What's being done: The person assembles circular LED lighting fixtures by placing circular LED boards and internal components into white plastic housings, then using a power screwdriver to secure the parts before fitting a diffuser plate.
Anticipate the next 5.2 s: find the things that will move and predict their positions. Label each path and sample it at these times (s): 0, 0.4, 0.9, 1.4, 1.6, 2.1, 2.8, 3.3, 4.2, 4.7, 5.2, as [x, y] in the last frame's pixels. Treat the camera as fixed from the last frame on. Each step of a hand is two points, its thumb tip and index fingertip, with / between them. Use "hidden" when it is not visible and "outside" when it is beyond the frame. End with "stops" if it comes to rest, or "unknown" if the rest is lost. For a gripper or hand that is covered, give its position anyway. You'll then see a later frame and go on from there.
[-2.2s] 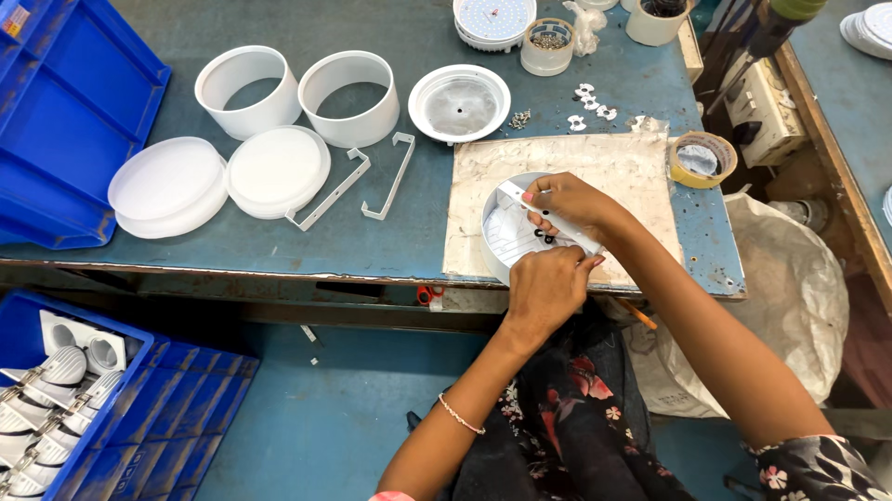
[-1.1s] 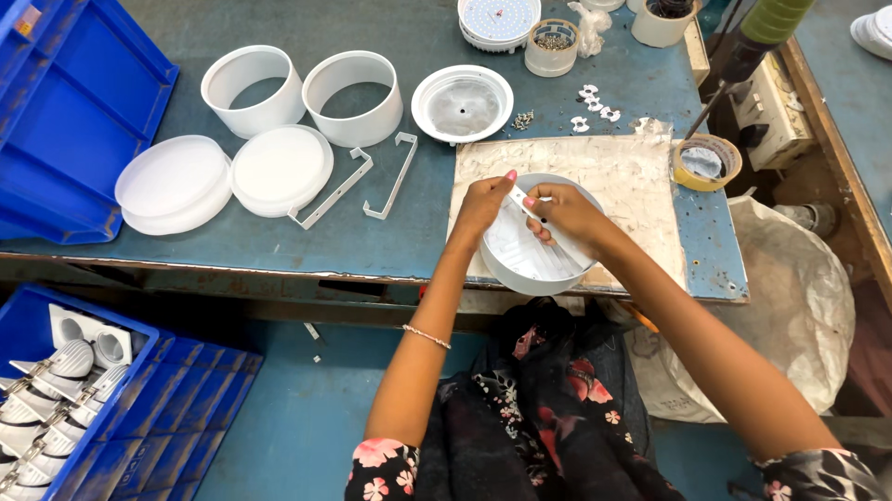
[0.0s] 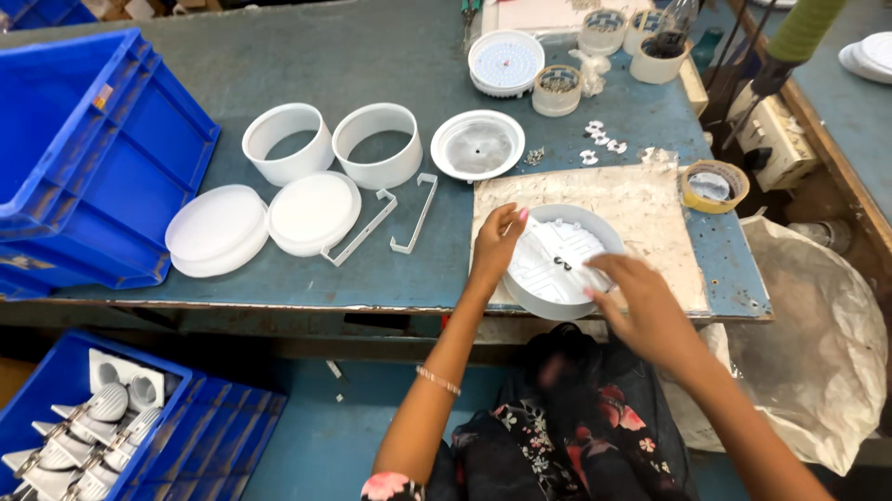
white round housing with finned insert: [562, 262] [562, 259] [561, 261] [558, 262] [556, 255] [563, 257] [561, 250] [559, 254] [560, 265] [594, 280] [605, 262]
left hand: [524, 216]/[517, 208] [509, 263]/[525, 225] [516, 217]/[514, 217] [527, 219]/[509, 224] [518, 216]/[508, 224] [520, 220]/[508, 232] [520, 211]/[505, 209] [590, 306]/[583, 294] [590, 319]/[575, 310] [588, 285]/[575, 284] [616, 322]/[595, 222]
right hand: [590, 292]/[589, 265] [611, 307]/[587, 271] [624, 314]/[590, 276] [543, 229]/[549, 230] [524, 214]/[531, 241] [528, 211]/[532, 238] [529, 209]/[537, 238] [605, 256]/[583, 242] [578, 288]/[586, 280] [627, 308]/[605, 263] [605, 302]/[607, 223]

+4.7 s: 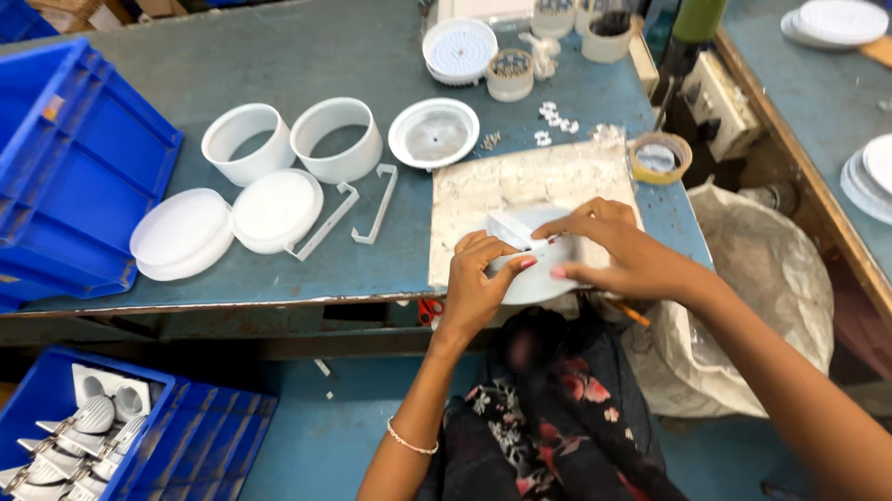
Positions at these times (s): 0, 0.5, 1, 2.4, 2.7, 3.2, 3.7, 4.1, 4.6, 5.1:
white round housing with finned insert: [532, 256] [541, 239] [538, 234] [546, 226] [546, 222] [548, 225] [549, 241] [541, 236] [559, 247] [538, 299]
white mounting bracket: [513, 232] hidden hidden hidden hidden hidden hidden hidden hidden [531, 270]
left hand: [527, 262]/[518, 262] [552, 294]/[526, 200] [555, 277]/[526, 196] [558, 265]/[530, 192] [556, 260]/[527, 190] [562, 268]/[526, 190] [559, 275]/[523, 202] [553, 266]/[520, 197] [574, 286]/[530, 214] [529, 361]/[510, 313]
right hand: [562, 280]/[542, 239] [543, 276]/[541, 200] [541, 273]/[548, 198] [536, 261]/[547, 196] [536, 257]/[548, 193] [547, 260]/[551, 191] [542, 273]/[554, 206] [535, 267]/[546, 202] [556, 285]/[559, 208] [546, 347]/[543, 304]

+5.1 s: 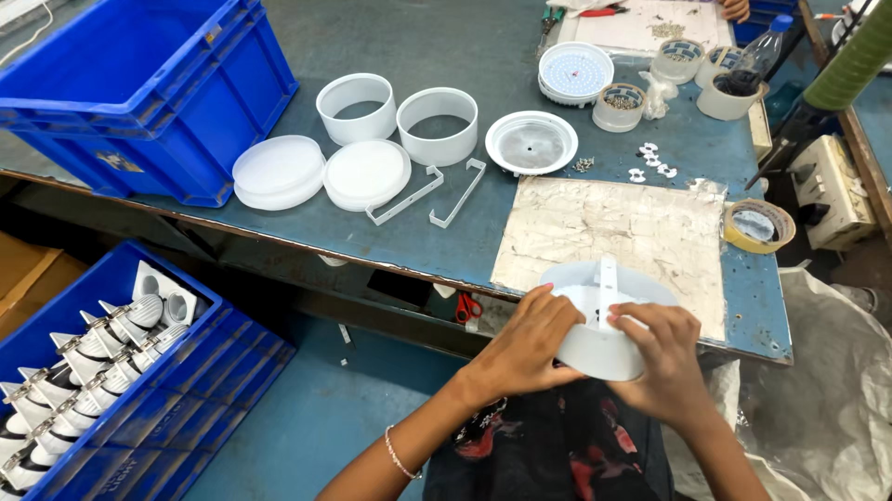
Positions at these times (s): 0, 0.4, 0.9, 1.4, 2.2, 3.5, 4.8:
white round housing with finned insert: [606, 319] [579, 312] [486, 252] [470, 196] stops
white mounting bracket: [608, 289] [582, 293] [489, 240] [473, 185] stops
round LED board: [576, 70] [576, 70] [576, 70] [576, 70] [576, 70] [576, 70] [627, 218]
left hand: [582, 374]/[578, 321] [564, 382]/[562, 342] [473, 307]/[473, 277] [424, 223]/[432, 204] [587, 263]/[587, 258] [584, 269]/[585, 262] [550, 240]/[550, 235]
right hand: [601, 367]/[617, 321] [590, 372]/[592, 325] [591, 298]/[607, 261] [593, 284]/[599, 270] [642, 280]/[655, 261] [609, 147]/[598, 141] [645, 284]/[639, 272]

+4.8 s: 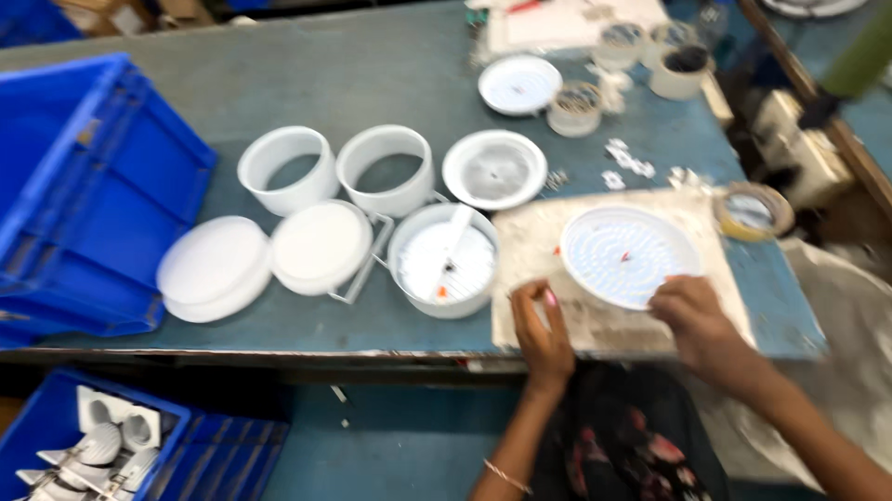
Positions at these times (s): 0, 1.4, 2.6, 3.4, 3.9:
round LED board: [629, 256] [632, 320] [642, 314] stops
white diffuser plate: [321, 244] [321, 244] [303, 204] [663, 399] [682, 395]
left hand: [547, 293]/[545, 283] [553, 303]/[554, 297] [275, 192]/[265, 199] [647, 414]/[638, 385] [666, 415]/[668, 393]
right hand: [659, 316]/[652, 308] [690, 314]/[693, 307] [717, 302]/[706, 314] [710, 413]/[696, 378] [728, 418]/[724, 382]

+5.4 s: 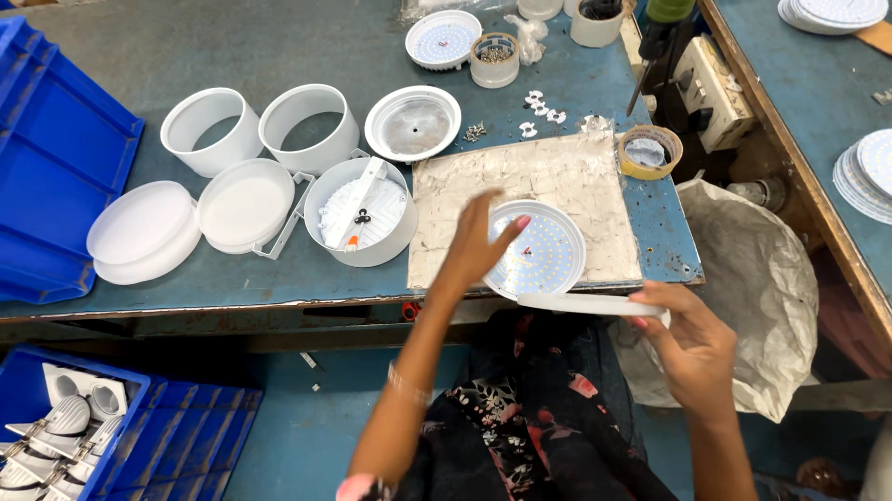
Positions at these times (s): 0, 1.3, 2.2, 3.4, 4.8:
round LED board: [531, 250] [543, 229] [517, 207] [536, 238] [521, 254]
white diffuser plate: [591, 305] [538, 281] [517, 231] [538, 248] [513, 261]
left hand: [526, 226]/[503, 194] [546, 251]/[555, 201] [524, 218]/[528, 187] [539, 263]/[529, 230] [521, 277]/[525, 243]
right hand: [639, 317]/[641, 294] [590, 308]/[585, 297] [539, 225]/[548, 197] [583, 263]/[593, 220] [480, 141]/[479, 136]

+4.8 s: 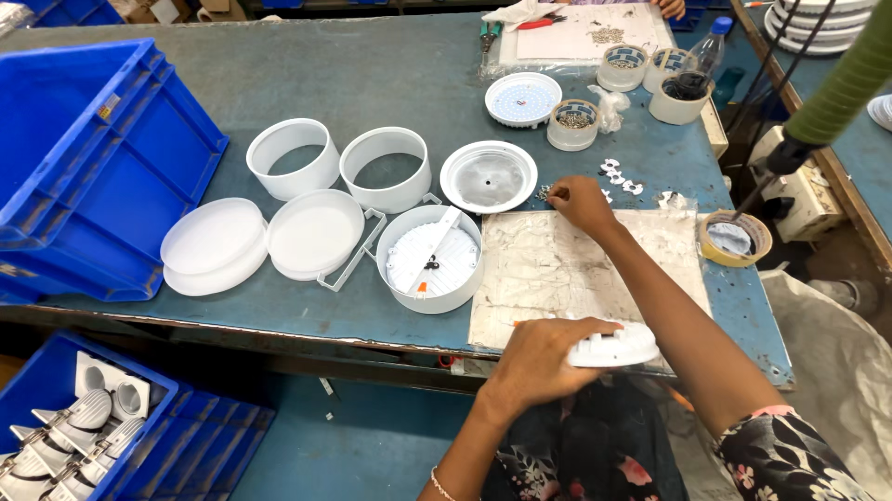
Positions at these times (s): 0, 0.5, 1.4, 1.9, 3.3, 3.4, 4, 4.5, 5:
round LED board: [613, 341] [610, 335] [597, 338] [597, 339] [606, 330] stops
white diffuser plate: [615, 354] [612, 347] [597, 349] [597, 349] [608, 342] [606, 342] stops
green power screwdriver: [833, 97] [833, 97] [833, 97] [833, 97] [876, 225] [875, 243] [832, 336] stops
right hand: [551, 202]/[550, 197] [547, 180]/[550, 181] [627, 352]/[620, 347] [623, 345]/[619, 345] outside outside outside/[864, 302] outside/[847, 295] outside/[844, 299]

